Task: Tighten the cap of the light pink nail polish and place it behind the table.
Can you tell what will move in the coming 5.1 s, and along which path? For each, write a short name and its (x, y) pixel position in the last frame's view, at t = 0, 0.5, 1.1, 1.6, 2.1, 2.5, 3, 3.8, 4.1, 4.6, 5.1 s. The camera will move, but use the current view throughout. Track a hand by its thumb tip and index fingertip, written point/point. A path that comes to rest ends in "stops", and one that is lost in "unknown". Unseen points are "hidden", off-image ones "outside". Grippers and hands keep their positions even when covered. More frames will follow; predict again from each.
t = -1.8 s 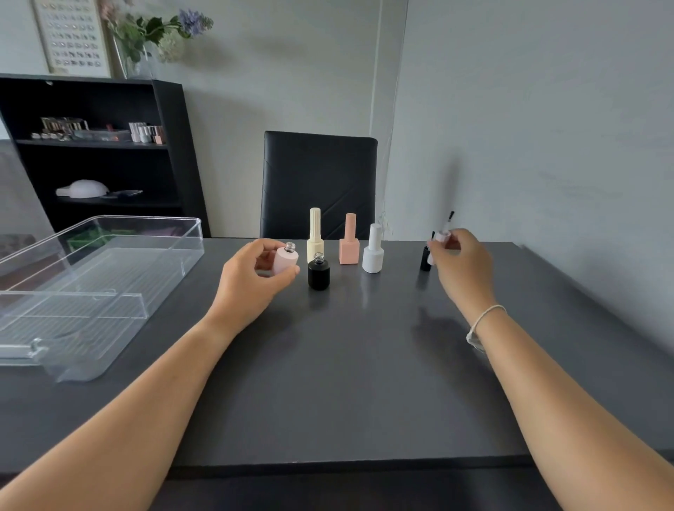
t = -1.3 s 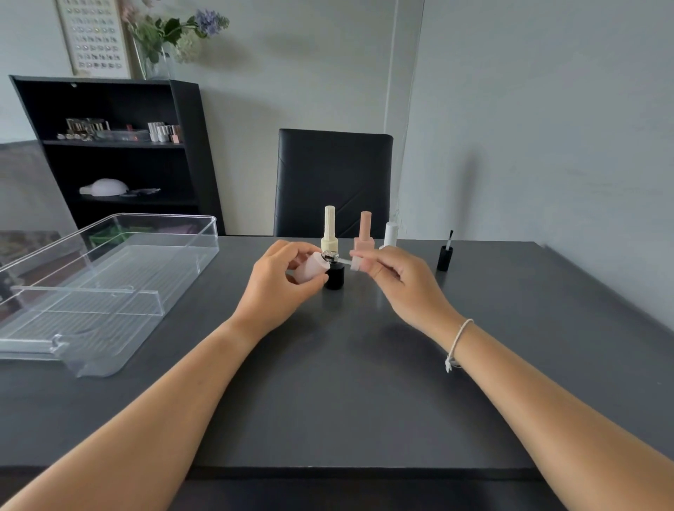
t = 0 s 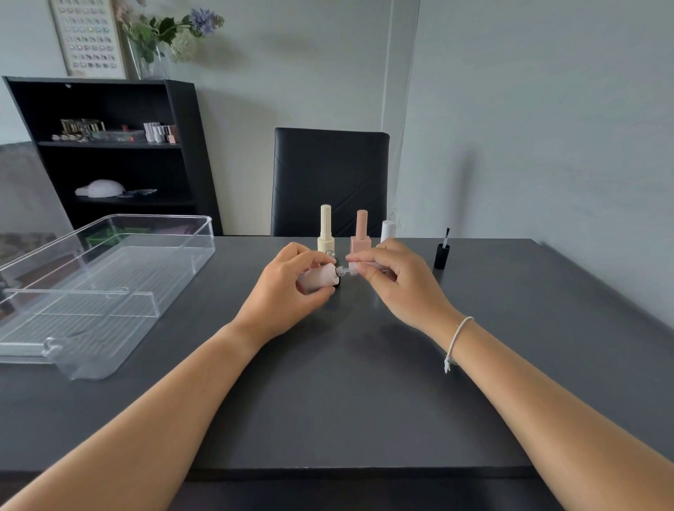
light pink nail polish bottle: (319, 278) (324, 281) (327, 283) (326, 282) (326, 282) (326, 283) (327, 283) (327, 284) (327, 283) (401, 273) (408, 271)
light pink brush cap: (364, 269) (364, 268) (364, 278) (367, 273) (365, 270) (364, 275) (366, 273) (366, 274) (367, 273) (409, 233) (413, 239)
left hand: (332, 287)/(336, 261) (337, 289)/(339, 263) (338, 292)/(342, 269) (338, 290)/(342, 266) (339, 290)/(341, 265) (340, 292)/(343, 268) (340, 293)/(341, 267) (340, 294)/(343, 268) (341, 293)/(344, 266) (336, 275)/(329, 248) (336, 277)/(325, 251)
right hand: (357, 265)/(344, 256) (363, 275)/(355, 264) (358, 262)/(364, 284) (357, 270)/(370, 276) (357, 274)/(366, 264) (360, 260)/(381, 282) (359, 267)/(374, 277) (358, 266)/(378, 282) (358, 265)/(379, 281) (402, 221)/(410, 237) (410, 230)/(413, 241)

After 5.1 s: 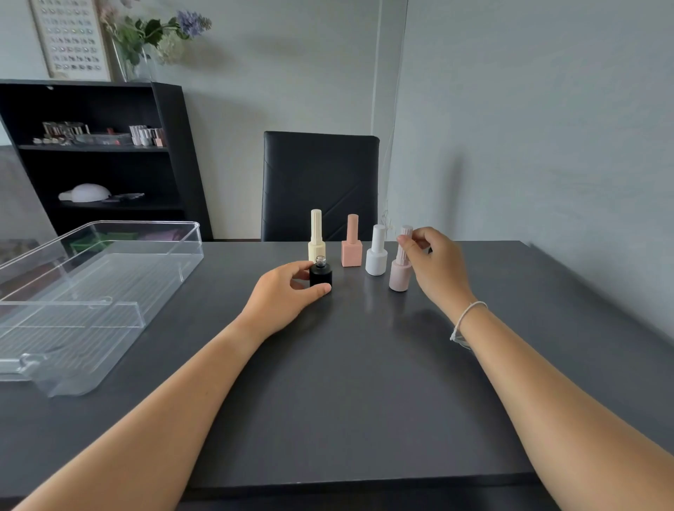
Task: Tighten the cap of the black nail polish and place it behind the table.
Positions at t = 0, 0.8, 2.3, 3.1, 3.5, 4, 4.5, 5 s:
black nail polish bottle: (320, 276) (321, 277) (316, 278) (320, 284) stops
black brush cap: (432, 261) (432, 261) (385, 259) (371, 267) (357, 275) stops
left hand: (327, 283)/(315, 256) (330, 284)/(322, 265) (332, 287)/(321, 265) (337, 297)/(330, 271) (338, 300)/(334, 275) stops
right hand: (400, 234)/(404, 245) (427, 245)/(442, 234) (370, 256)/(370, 256) (355, 269)/(354, 266) (342, 281)/(342, 274) (345, 270)/(349, 287) (345, 271)/(354, 284) (347, 285)/(348, 268)

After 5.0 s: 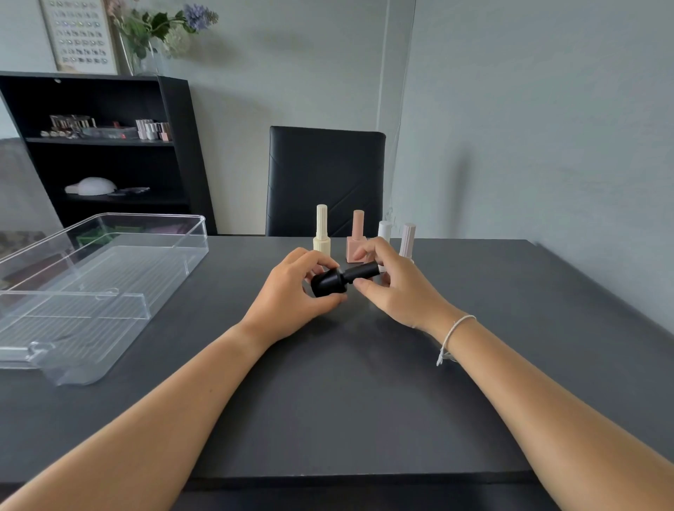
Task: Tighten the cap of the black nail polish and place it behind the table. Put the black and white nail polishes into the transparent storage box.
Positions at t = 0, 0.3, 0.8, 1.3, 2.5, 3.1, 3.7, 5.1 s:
black nail polish bottle: (326, 283) (327, 284) (327, 283) (327, 284) (327, 284) (327, 285) (328, 283) (367, 293)
left hand: (343, 295)/(339, 270) (343, 296)/(339, 270) (343, 296)/(339, 269) (343, 296)/(337, 269) (344, 297)/(340, 271) (344, 297)/(340, 271) (345, 296)/(341, 270) (355, 275)/(352, 253)
right hand: (352, 281)/(353, 263) (352, 267)/(359, 278) (354, 279)/(355, 268) (355, 260)/(365, 279) (352, 265)/(364, 283) (352, 270)/(361, 278) (353, 263)/(362, 277) (401, 212)/(400, 222)

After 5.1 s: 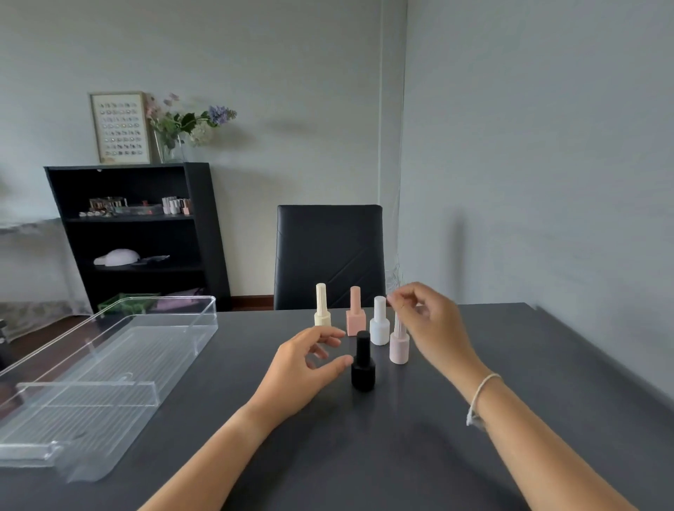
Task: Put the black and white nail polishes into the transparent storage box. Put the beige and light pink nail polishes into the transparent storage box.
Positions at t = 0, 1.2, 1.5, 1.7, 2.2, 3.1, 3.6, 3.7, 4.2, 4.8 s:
black nail polish bottle: (362, 375) (264, 312) (179, 286) (147, 293) (144, 313) (183, 320) stops
black brush cap: (363, 346) (263, 282) (178, 255) (146, 264) (142, 289) (180, 298) stops
white nail polish bottle: (379, 325) (355, 308) (277, 299) (211, 298) (181, 299) (200, 316) stops
left hand: (350, 357)/(347, 335) (265, 277)/(268, 265) (182, 248)/(185, 239) (150, 256)/(151, 247) (145, 283)/(146, 275) (183, 294)/(186, 286) (181, 285)/(186, 274) (185, 279)/(191, 266) (289, 273)/(296, 262) (326, 293)/(333, 282)
right hand: (389, 295)/(389, 306) (356, 282)/(354, 283) (273, 272)/(272, 270) (210, 270)/(212, 265) (181, 274)/(182, 274) (195, 290)/(196, 287) (211, 288)/(210, 279) (229, 287)/(225, 280) (359, 279)/(353, 271) (390, 311)/(389, 303)

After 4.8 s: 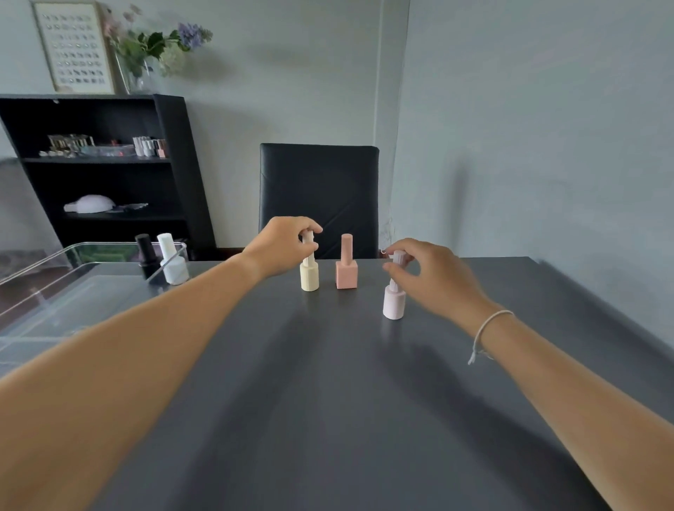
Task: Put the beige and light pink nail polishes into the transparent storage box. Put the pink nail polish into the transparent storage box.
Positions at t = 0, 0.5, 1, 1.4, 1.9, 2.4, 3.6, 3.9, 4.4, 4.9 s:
light pink nail polish bottle: (394, 303) (350, 292) (191, 274) (114, 265) (121, 273) (131, 270) stops
light pink brush cap: (397, 272) (350, 258) (177, 235) (99, 231) (111, 245) (118, 241) stops
beige nail polish bottle: (309, 268) (287, 260) (125, 222) (43, 251) (80, 263) (99, 265) (108, 257) stops
left hand: (312, 240)/(320, 229) (289, 232)/(295, 217) (127, 181)/(119, 165) (46, 210)/(49, 198) (81, 229)/(87, 219) (99, 229)/(105, 219) (107, 218)/(120, 203) (203, 210)/(215, 200) (333, 247)/(337, 222) (345, 242)/(352, 233)
right hand: (386, 262)/(385, 253) (336, 253)/(346, 255) (154, 231)/(178, 227) (83, 224)/(99, 225) (110, 232)/(108, 235) (117, 227)/(118, 220) (229, 271)/(228, 262) (326, 303)/(330, 296) (358, 299)/(372, 283) (357, 298)/(372, 284)

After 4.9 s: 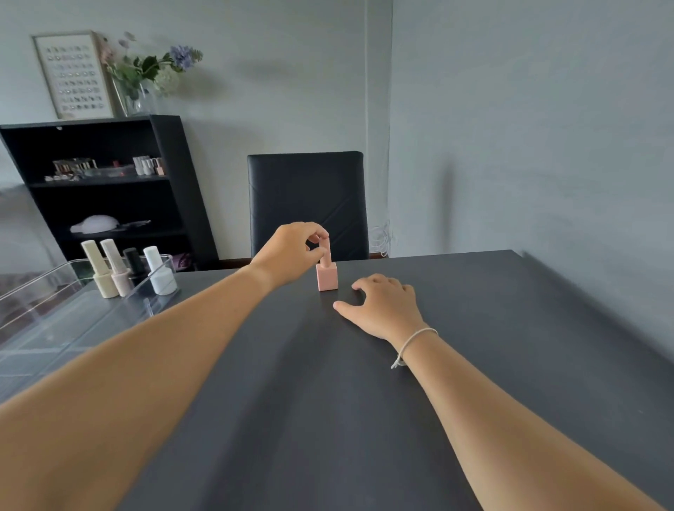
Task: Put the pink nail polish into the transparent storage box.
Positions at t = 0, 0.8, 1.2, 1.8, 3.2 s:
square pink nail polish bottle: (326, 271) (313, 271) (226, 252) (16, 266) (83, 280)
left hand: (321, 245)/(328, 236) (306, 241)/(317, 236) (214, 216)/(222, 205) (1, 223)/(13, 215) (69, 251)/(83, 241)
right hand: (335, 299)/(353, 284) (334, 299)/(351, 286) (271, 294)/(274, 279) (78, 316)/(81, 309) (86, 313)/(98, 321)

